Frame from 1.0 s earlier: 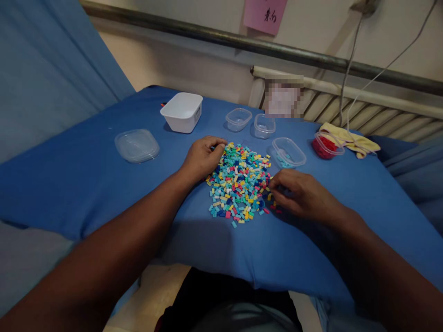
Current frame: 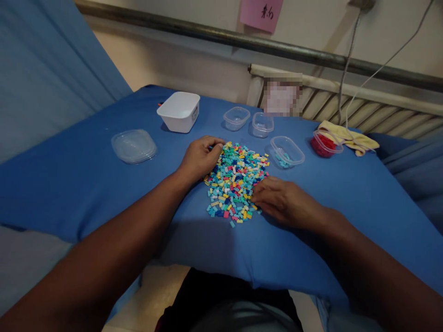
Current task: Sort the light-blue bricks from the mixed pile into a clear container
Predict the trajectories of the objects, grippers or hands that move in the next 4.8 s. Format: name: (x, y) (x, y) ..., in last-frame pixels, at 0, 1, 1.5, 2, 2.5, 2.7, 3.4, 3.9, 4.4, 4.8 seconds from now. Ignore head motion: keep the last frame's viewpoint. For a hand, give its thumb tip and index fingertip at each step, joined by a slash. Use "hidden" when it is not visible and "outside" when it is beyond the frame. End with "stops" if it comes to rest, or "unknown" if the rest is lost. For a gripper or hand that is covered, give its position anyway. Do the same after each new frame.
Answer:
light-blue brick: hidden hidden (254, 197) (298, 154) hidden hidden hidden hidden hidden hidden
light-blue brick: hidden hidden hidden hidden hidden hidden hidden (245, 204) (280, 166) (288, 158)
right hand: (258, 205)/(254, 209) (253, 215)/(251, 220) (265, 202)/(256, 201) (299, 158)/(296, 151) (250, 216)/(242, 216) (251, 221)/(248, 225) (253, 209)/(249, 211) (249, 207)/(247, 209) (284, 170)/(279, 167) (288, 165)/(283, 161)

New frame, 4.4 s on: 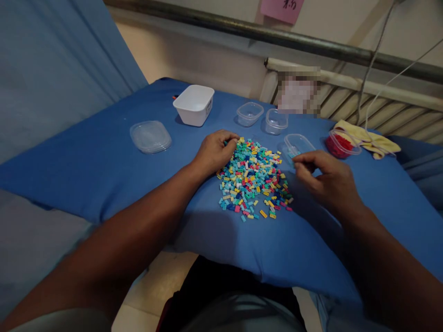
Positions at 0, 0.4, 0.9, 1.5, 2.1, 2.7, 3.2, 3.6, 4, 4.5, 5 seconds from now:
light-blue brick: (244, 219) (244, 219) (244, 219) (244, 219) (244, 219) (244, 219) (244, 219) (244, 219) (244, 219) (241, 227) (274, 190)
light-blue brick: (294, 162) (303, 155) hidden hidden hidden hidden hidden hidden hidden hidden hidden
light-blue brick: hidden hidden hidden (256, 202) (311, 153) hidden hidden hidden hidden hidden hidden
right hand: (298, 166)/(293, 164) (303, 161)/(298, 158) (256, 210)/(248, 209) (261, 206)/(257, 205) (312, 158)/(309, 152) (248, 225)/(234, 211) (252, 220)/(244, 216) (251, 220)/(244, 220) (258, 202)/(253, 202) (248, 228)/(243, 232) (244, 232)/(242, 240)

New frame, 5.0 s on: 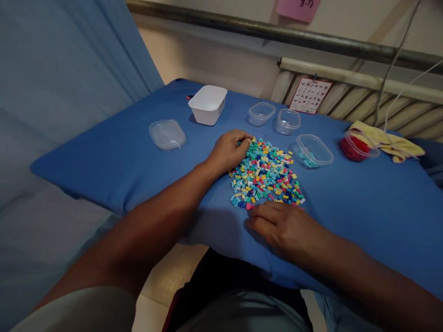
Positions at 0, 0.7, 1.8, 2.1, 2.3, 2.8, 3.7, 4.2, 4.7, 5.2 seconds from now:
light-blue brick: (285, 189) (322, 151) hidden hidden hidden hidden hidden hidden hidden hidden
light-blue brick: hidden hidden (233, 203) (233, 203) (233, 203) (233, 203) (233, 203) (228, 203) (276, 172) (301, 158)
left hand: (247, 141)/(253, 141) (248, 141)/(253, 141) (246, 141)/(251, 143) (246, 140)/(252, 141) (244, 139)/(250, 140) (245, 139)/(251, 140) (247, 141)/(253, 142) (246, 140)/(252, 142) (247, 142)/(253, 142) (264, 161)/(270, 158)
right hand: (255, 227)/(252, 235) (326, 156)/(319, 152) (277, 225)/(259, 219) (281, 221)/(270, 217) (267, 214)/(261, 214) (262, 212)/(249, 208) (256, 217)/(249, 216) (233, 207)/(231, 213) (280, 178)/(273, 175) (304, 165)/(297, 163)

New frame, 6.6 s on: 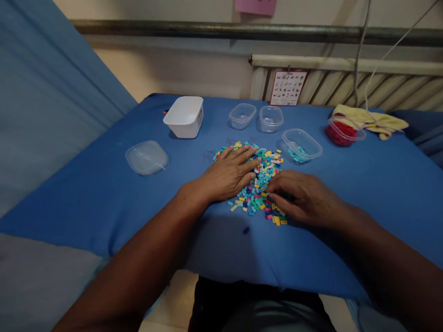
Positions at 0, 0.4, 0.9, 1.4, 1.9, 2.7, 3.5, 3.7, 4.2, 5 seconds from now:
light-blue brick: hidden hidden hidden hidden hidden hidden hidden hidden (272, 170) (294, 144)
left hand: (253, 176)/(261, 162) (265, 187)/(274, 175) (282, 185)/(286, 170) (263, 181)/(268, 167) (266, 191)/(267, 169) (279, 181)/(276, 162) (240, 140)/(240, 131) (218, 128)/(223, 134) (219, 128)/(222, 142) (221, 132)/(222, 143)
right hand: (271, 198)/(268, 199) (288, 192)/(283, 192) (291, 180)/(288, 177) (287, 190)/(281, 187) (292, 183)/(287, 181) (287, 173)/(272, 164) (279, 168)/(273, 169) (282, 171)/(276, 172) (277, 173)/(271, 174) (296, 150)/(288, 144)

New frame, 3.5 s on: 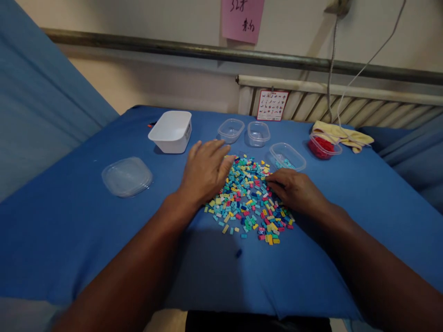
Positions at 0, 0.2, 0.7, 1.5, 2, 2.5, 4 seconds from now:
light-blue brick: hidden hidden (265, 186) (284, 161) hidden hidden hidden
left hand: (232, 159)/(232, 149) (210, 147)/(215, 151) (211, 147)/(214, 159) (213, 150)/(214, 160) (214, 151)/(217, 155) stops
right hand: (271, 184)/(266, 184) (274, 187)/(268, 188) (269, 189)/(263, 190) (286, 167)/(279, 162) (265, 194)/(258, 194) (265, 188)/(264, 190) (273, 194)/(266, 193)

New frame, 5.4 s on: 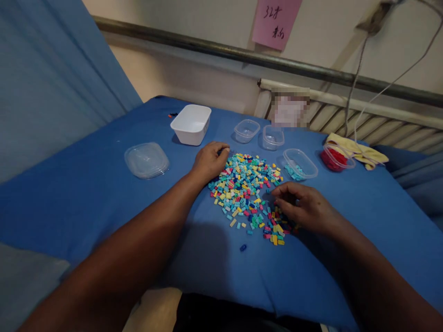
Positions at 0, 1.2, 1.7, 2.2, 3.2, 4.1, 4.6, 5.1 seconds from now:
small bunch of light-blue bricks: (273, 198) (266, 208) hidden hidden (308, 165) (310, 164) hidden hidden
right hand: (278, 202)/(272, 199) (270, 210)/(269, 217) (265, 217)/(260, 223) unknown

